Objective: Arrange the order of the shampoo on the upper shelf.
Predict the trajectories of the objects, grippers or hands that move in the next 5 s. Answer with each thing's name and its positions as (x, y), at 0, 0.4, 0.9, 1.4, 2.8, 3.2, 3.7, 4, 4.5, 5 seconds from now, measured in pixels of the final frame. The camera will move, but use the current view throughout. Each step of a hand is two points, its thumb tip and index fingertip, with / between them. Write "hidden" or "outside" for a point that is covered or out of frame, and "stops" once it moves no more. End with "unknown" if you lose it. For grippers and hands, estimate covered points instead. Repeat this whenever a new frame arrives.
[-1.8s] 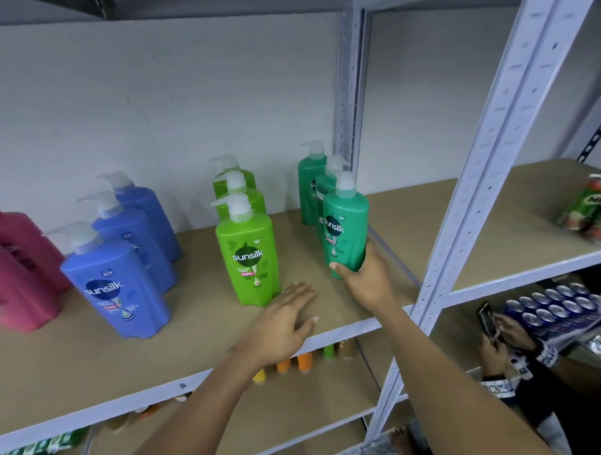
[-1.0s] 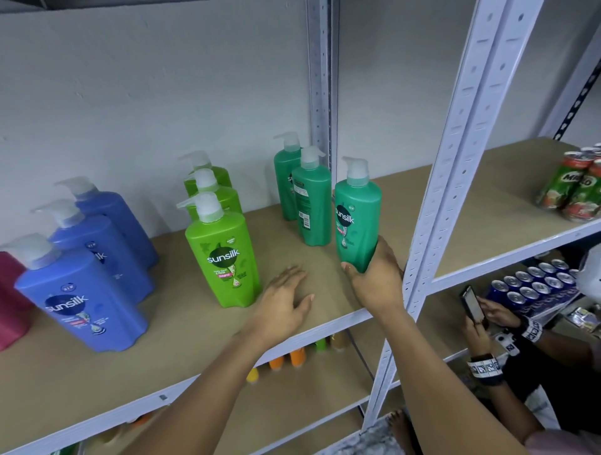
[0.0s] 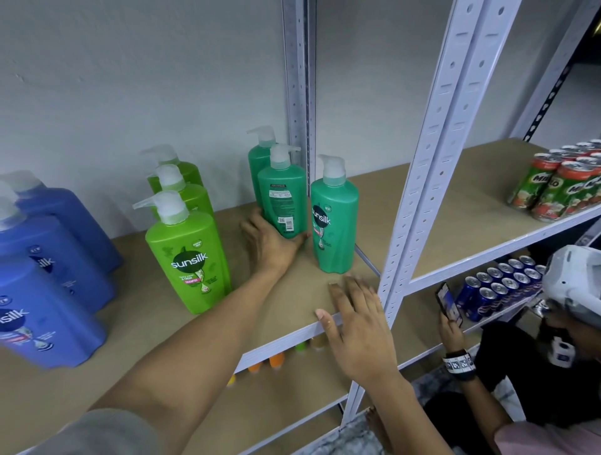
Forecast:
teal Sunsilk pump bottle: (334, 221) (334, 221) (334, 221) (334, 221) (334, 221) (334, 221) (334, 221) (334, 221) (334, 219) (297, 234)
left hand: (312, 237)/(265, 219) (311, 229)/(265, 217) (305, 231)/(264, 214) (295, 229)/(268, 209) (299, 230)/(276, 211) (299, 230)/(275, 210) (298, 230)/(277, 211) (297, 256)/(272, 230) (287, 312)/(284, 278) (204, 368)/(215, 332)
right hand: (322, 308)/(332, 287) (322, 308)/(332, 286) (322, 308)/(333, 286) (323, 309)/(332, 285) (322, 307)/(331, 283) (322, 307)/(332, 280) (322, 305)/(330, 282) (317, 304)/(337, 274) (318, 247)/(346, 227) (292, 269)/(309, 240)

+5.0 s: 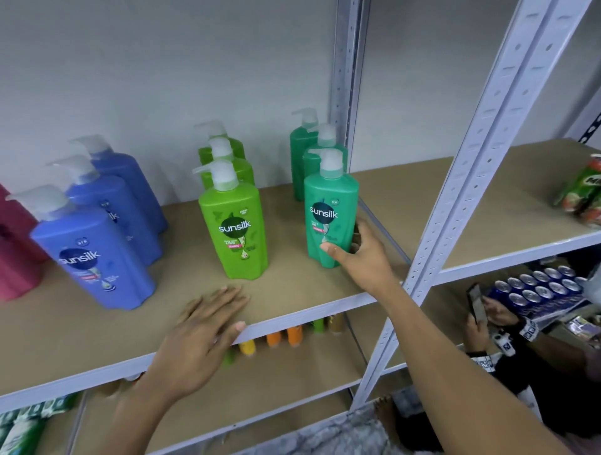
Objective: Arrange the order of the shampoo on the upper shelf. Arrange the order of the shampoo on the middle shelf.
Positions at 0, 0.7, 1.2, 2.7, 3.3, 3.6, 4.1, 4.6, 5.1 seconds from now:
teal Sunsilk pump bottle: (331, 215) (331, 213) (333, 211) (335, 209) (346, 214) (346, 214) (346, 214) hidden hidden
left hand: (239, 324)/(249, 296) (209, 295)/(209, 277) (209, 293)/(209, 274) (210, 292)/(203, 270) (209, 310)/(202, 284) (184, 396)/(184, 345) outside/(129, 434) (192, 410)/(188, 395) (195, 407)/(190, 391)
right hand: (323, 246)/(341, 221) (310, 250)/(341, 221) (317, 248)/(345, 217) (329, 244)/(349, 212) (284, 325)/(297, 294) (223, 396)/(241, 357) (183, 449)/(202, 403) (225, 397)/(235, 372) (223, 395)/(233, 376)

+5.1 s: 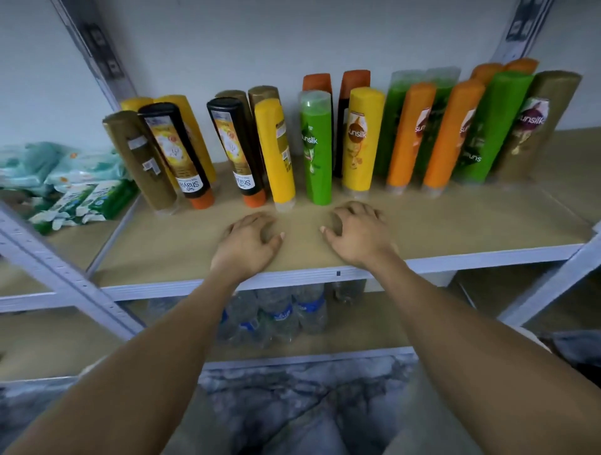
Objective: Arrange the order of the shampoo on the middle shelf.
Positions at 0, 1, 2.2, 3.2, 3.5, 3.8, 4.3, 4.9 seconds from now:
yellow Sunsilk conditioner bottle: (275, 153) (274, 148) (226, 185) (229, 168) stops
yellow Sunsilk conditioner bottle: (362, 142) (362, 138) (313, 158) (281, 159) stops
left hand: (281, 232)/(272, 218) (292, 194)/(276, 184) (254, 225)/(239, 211) (256, 221)/(239, 192) (214, 222)/(204, 206) (167, 196)/(132, 194) (162, 204)/(143, 187) (159, 203)/(141, 188)
right hand: (323, 226)/(337, 213) (348, 187)/(374, 166) (302, 206)/(315, 186) (277, 205)/(297, 181) (282, 208)/(305, 182) (269, 206)/(275, 198) (186, 221)/(209, 186) (181, 208)/(195, 188)

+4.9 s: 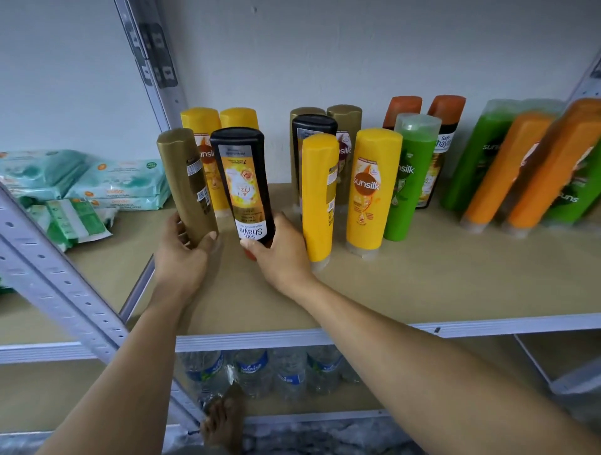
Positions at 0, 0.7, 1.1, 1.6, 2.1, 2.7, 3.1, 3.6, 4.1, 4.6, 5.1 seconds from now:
yellow Sunsilk conditioner bottle: (319, 200) (319, 200) (319, 200) (319, 200) (319, 200) (319, 200) (319, 200) (319, 200) (313, 197) (207, 180) (196, 180)
gold Sunsilk conditioner bottle: (189, 190) (256, 211) (293, 232) (365, 245) (503, 196) (511, 190) stops
black Shayla bottle with orange cap: (245, 190) (445, 205) (563, 200) (562, 201) (553, 200) (558, 194) (575, 198) stops
left hand: (214, 231)/(193, 212) (284, 260)/(260, 238) (320, 284)/(297, 259) (384, 302)/(362, 276) (509, 247)/(485, 218) (506, 241)/(485, 212) (475, 282)/(467, 247) (349, 236)/(303, 224) (337, 242)/(323, 228) (240, 223)/(220, 207) (226, 220)/(202, 205)
right hand: (244, 240)/(258, 216) (423, 265)/(441, 233) (518, 247)/(547, 224) (524, 254)/(554, 233) (529, 260)/(544, 231) (537, 253)/(555, 226) (559, 246)/outside (451, 250)/(458, 228) (361, 238)/(379, 206) (355, 238)/(370, 215) (353, 238)/(369, 216)

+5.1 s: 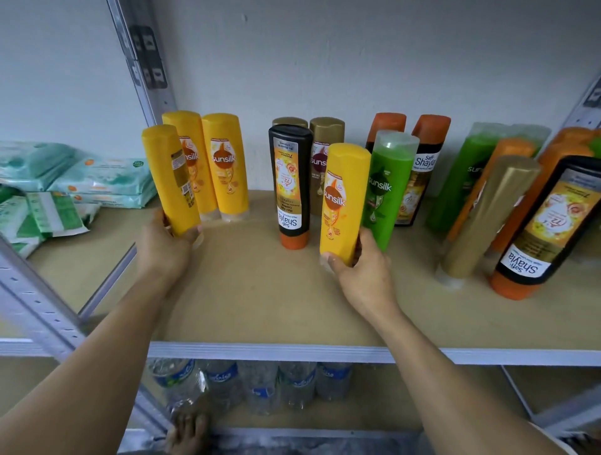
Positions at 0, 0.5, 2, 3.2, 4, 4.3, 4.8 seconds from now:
yellow Sunsilk conditioner bottle: (343, 205) (315, 211) (218, 187) stops
black Shayla bottle with orange cap: (291, 186) (291, 186) (291, 186) (289, 183) (422, 213) (428, 212) (438, 210)
left hand: (201, 224)/(179, 207) (191, 264)/(168, 250) (190, 273)/(180, 264) (317, 231)/(290, 217) (424, 278)/(414, 247) (439, 276)/(413, 243) (465, 304)/(447, 271)
right hand: (325, 252)/(344, 230) (290, 264)/(311, 251) (284, 297)/(296, 253) (442, 273)/(484, 250) (456, 272)/(487, 244) (456, 274)/(487, 244) (525, 292)/(531, 276)

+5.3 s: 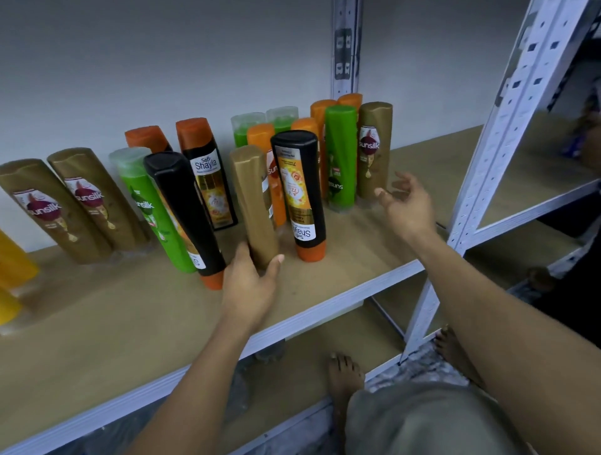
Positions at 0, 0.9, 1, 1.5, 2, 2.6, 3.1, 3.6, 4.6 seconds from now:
gold Sunsilk conditioner bottle: (256, 207) (256, 210) (255, 215) (210, 254) (205, 254) (35, 240) (46, 240) stops
gold Sunsilk conditioner bottle: (374, 152) (389, 178) (381, 191) (265, 223) (254, 218) (251, 219) (250, 219) (247, 221) (92, 226)
left hand: (281, 253)/(262, 247) (284, 253)/(263, 239) (282, 258)/(261, 245) (246, 306)/(224, 281) (238, 307)/(215, 280) (97, 279)/(75, 264) (95, 280)/(70, 264) (104, 319)/(77, 299) (80, 338)/(76, 311)
right hand: (375, 190)/(395, 174) (364, 218)/(380, 206) (353, 235)/(370, 220) (252, 274)/(273, 238) (245, 267)/(267, 233) (243, 270)/(264, 235) (240, 269)/(265, 233) (240, 275)/(261, 236) (101, 278)/(129, 252)

